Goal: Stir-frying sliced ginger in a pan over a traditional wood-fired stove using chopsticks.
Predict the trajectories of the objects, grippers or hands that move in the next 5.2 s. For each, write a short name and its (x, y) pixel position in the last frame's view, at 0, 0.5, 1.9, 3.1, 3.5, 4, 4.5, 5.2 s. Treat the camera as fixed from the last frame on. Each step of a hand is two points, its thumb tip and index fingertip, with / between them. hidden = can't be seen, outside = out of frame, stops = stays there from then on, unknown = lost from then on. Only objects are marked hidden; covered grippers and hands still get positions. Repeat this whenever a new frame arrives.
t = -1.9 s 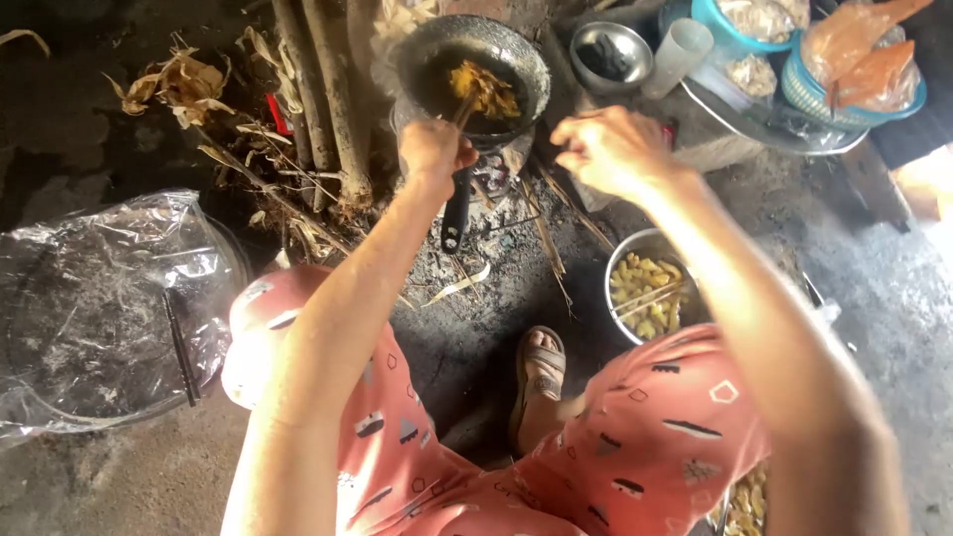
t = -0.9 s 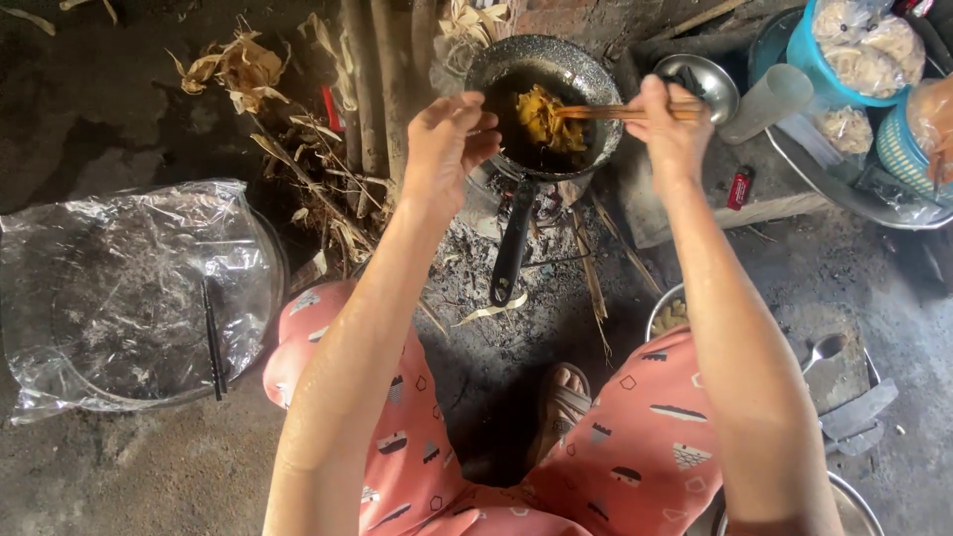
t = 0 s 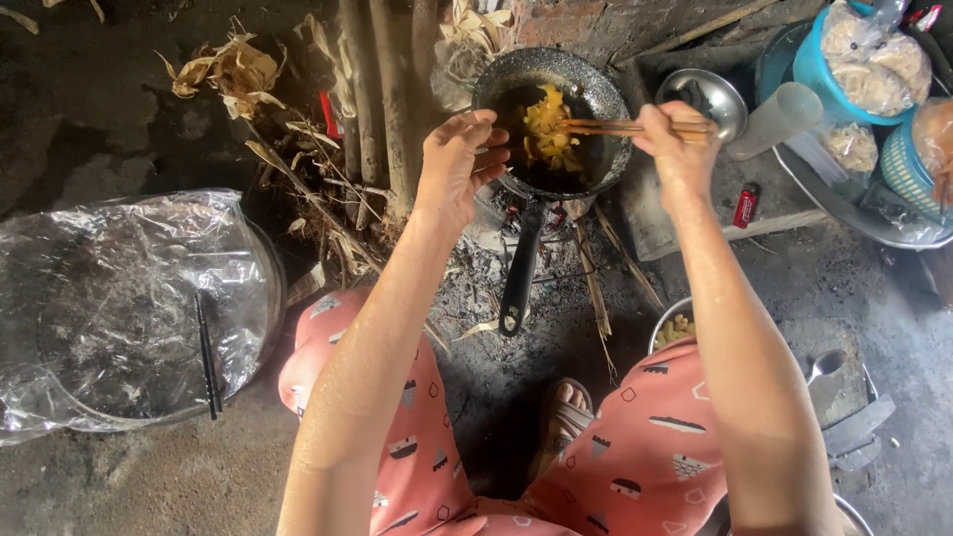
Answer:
pair of wooden chopsticks: (634, 128) (609, 135) (654, 121) (633, 111) (641, 112) (632, 128) (632, 135) (659, 142)
right hand: (638, 110)/(637, 117) (633, 114)/(625, 122) (680, 104)/(676, 101) (677, 88)/(666, 89) (683, 85)/(669, 84) (665, 101)/(660, 89) (657, 109)/(648, 98) (688, 103)/(673, 96)

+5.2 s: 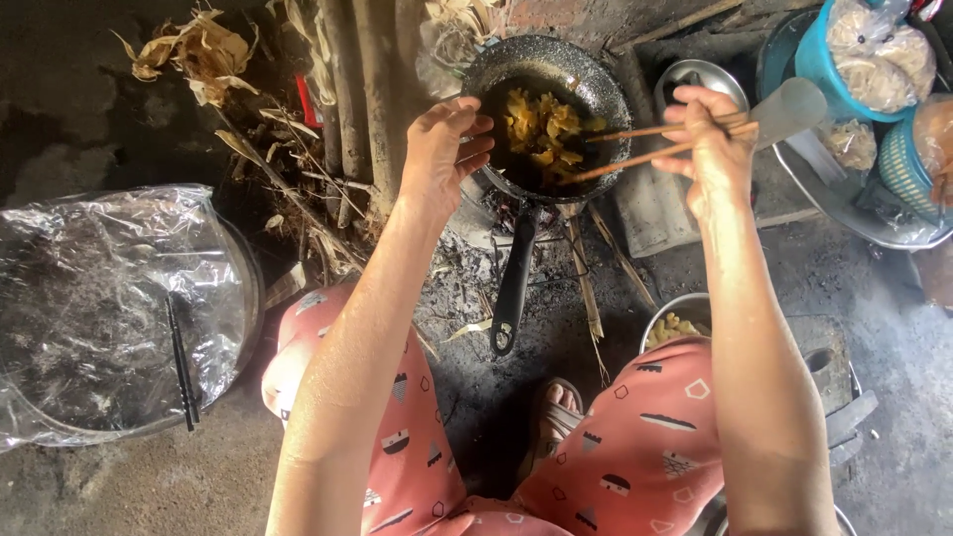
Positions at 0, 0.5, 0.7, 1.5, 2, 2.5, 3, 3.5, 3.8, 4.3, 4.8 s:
pair of wooden chopsticks: (660, 143) (614, 126) (610, 127) (648, 130) (602, 114) (586, 117) (666, 117) (650, 135) (633, 115) (662, 117) (637, 116)
right hand: (692, 101)/(676, 94) (649, 97)/(646, 81) (630, 98)/(627, 88) (683, 101)/(676, 88) (626, 88)/(622, 79) (612, 95)/(604, 82) (703, 83)/(696, 76) (686, 104)/(680, 95) (671, 91)/(663, 76) (705, 88)/(699, 77) (662, 84)/(654, 75)

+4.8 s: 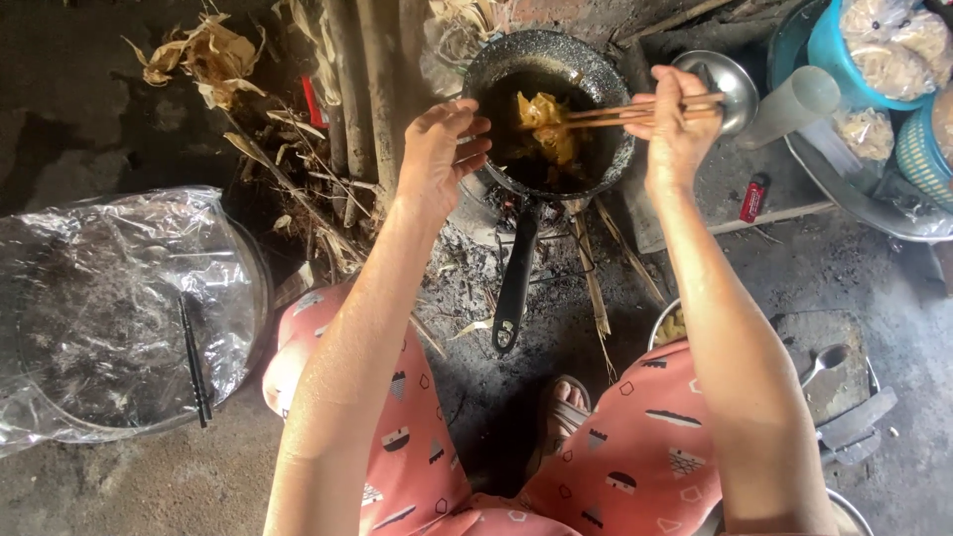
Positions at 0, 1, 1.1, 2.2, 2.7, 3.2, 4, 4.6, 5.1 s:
pair of wooden chopsticks: (640, 112) (652, 136) (651, 131) (589, 119) (672, 119) (656, 119) (625, 147) (610, 135) (638, 123)
right hand: (665, 78)/(656, 70) (692, 97)/(682, 91) (689, 96)/(681, 85) (607, 99)/(597, 85) (708, 83)/(697, 70) (690, 83)/(684, 68) (632, 118)/(623, 124) (608, 118)/(603, 117) (663, 90)/(652, 93)

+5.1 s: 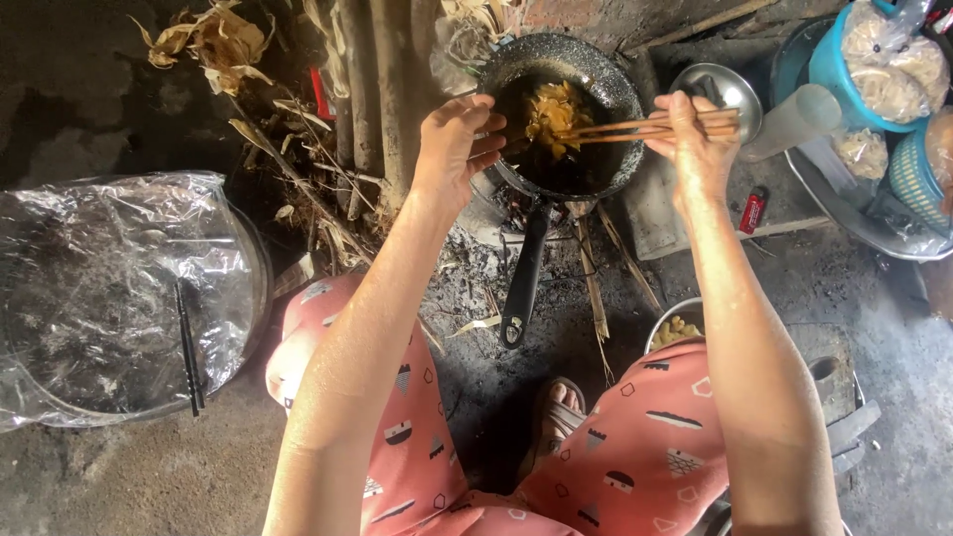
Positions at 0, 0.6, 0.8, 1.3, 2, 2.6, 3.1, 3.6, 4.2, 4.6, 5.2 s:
black speckled frying pan: (560, 118) (560, 118) (560, 118) (560, 118) (560, 120) (600, 93) (611, 105) (594, 105) (587, 104) (579, 106) (590, 115)
pair of wooden chopsticks: (649, 128) (657, 133) (666, 120) (680, 118) (623, 134) (674, 110) (670, 127) (649, 129) (727, 121) (681, 136) (703, 120)
fried ginger slices: (555, 119) (549, 127) (542, 123) (549, 128) (544, 128) (568, 78) (570, 89) (563, 98) (571, 102) (560, 108) (575, 110)
left hand: (487, 109)/(489, 99) (486, 112)/(491, 101) (487, 112)/(491, 100) (490, 113)/(494, 99) (556, 269)/(522, 238) (536, 249)/(524, 235) (538, 256)/(530, 245) (537, 255)/(526, 244) (530, 260)/(520, 236) (531, 269)/(526, 237) (532, 281)/(527, 243)
right hand: (676, 97)/(664, 99) (689, 108)/(683, 93) (715, 98)/(713, 89) (712, 93)/(710, 79) (629, 109)/(619, 109) (702, 96)/(686, 93) (721, 111)/(699, 102) (659, 117)/(650, 107) (779, 100)/(747, 100) (718, 108)/(697, 110) (745, 86)/(720, 90)

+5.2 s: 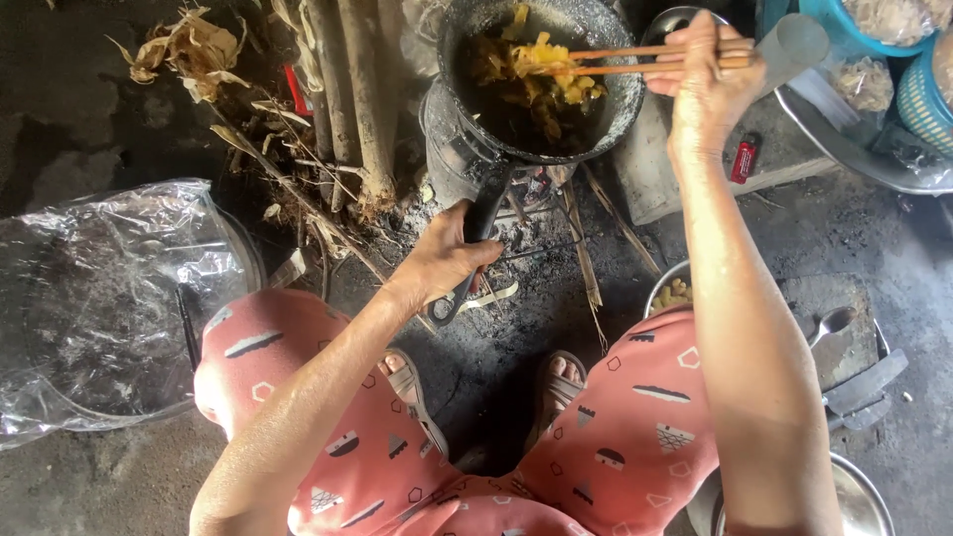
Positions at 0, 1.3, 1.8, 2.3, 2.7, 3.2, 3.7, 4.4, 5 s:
black speckled frying pan: (541, 71) (538, 71) (521, 58) (486, 24) (477, 8) outside outside (437, 2) outside
pair of wooden chopsticks: (652, 60) (628, 60) (623, 66) outside stops
small steel charcoal bowl: (688, 45) (688, 45) (688, 45) (688, 45) (688, 45) (698, 63) (653, 64) (616, 85) (618, 59)
fried ginger slices: (536, 71) (536, 82) (425, 8) stops
left hand: (501, 251)/(497, 214) (497, 242)/(489, 221) (487, 227)/(479, 213) (473, 216)/(460, 201) (467, 185)/(459, 170) (464, 174)/(458, 155) (458, 170)/(444, 155) (450, 167)/(438, 158) (448, 165)/(438, 153)
right hand: (700, 18)/(678, 28) (682, 23)/(660, 21) (674, 44)/(647, 52) (684, 143)/(685, 126) (695, 126)/(709, 84) (687, 111)/(705, 111) (662, 107)/(683, 121) (621, 139)/(646, 133) (619, 119)/(646, 100)

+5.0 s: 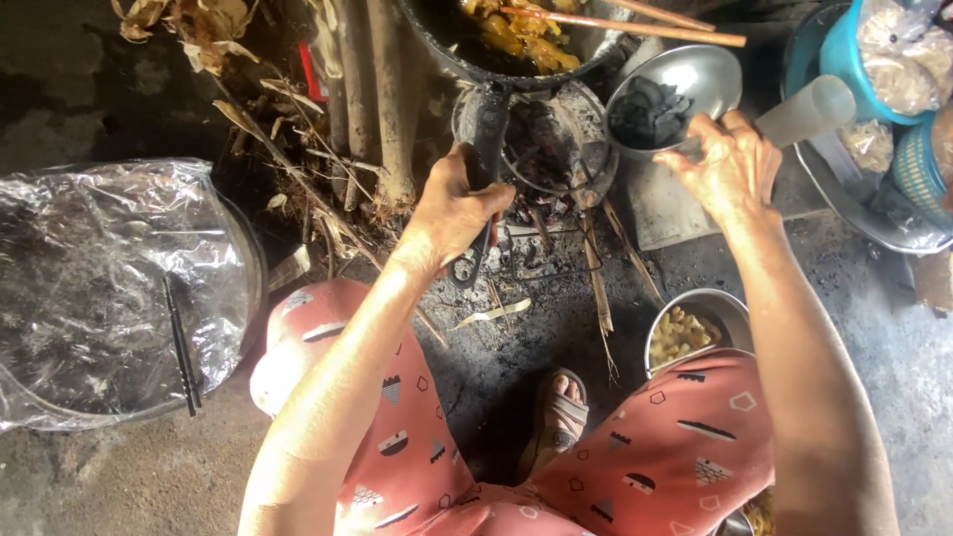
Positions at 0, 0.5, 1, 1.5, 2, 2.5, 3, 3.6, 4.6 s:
black speckled frying pan: (521, 22) (527, 25) (524, 28) (528, 28) (525, 30) (522, 30) (524, 30) (531, 28) (554, 33)
small steel charcoal bowl: (675, 100) (661, 81) (660, 77) (661, 79) (662, 79) (658, 76) (685, 83) (710, 103) (714, 90)
left hand: (515, 196)/(504, 181) (517, 191)/(504, 170) (516, 192)/(499, 174) (515, 193)/(501, 176) (514, 193)/(504, 173) (513, 193)/(498, 176) (515, 195)/(501, 175) (523, 197)/(516, 162) (534, 202)/(531, 178)
right hand: (662, 156)/(692, 141) (647, 142)/(684, 119) (647, 141)/(683, 119) (646, 143)/(684, 122) (645, 144)/(685, 129) (639, 141)/(680, 128) (664, 134)/(700, 122) (699, 119)/(715, 137) (714, 129)/(752, 126)

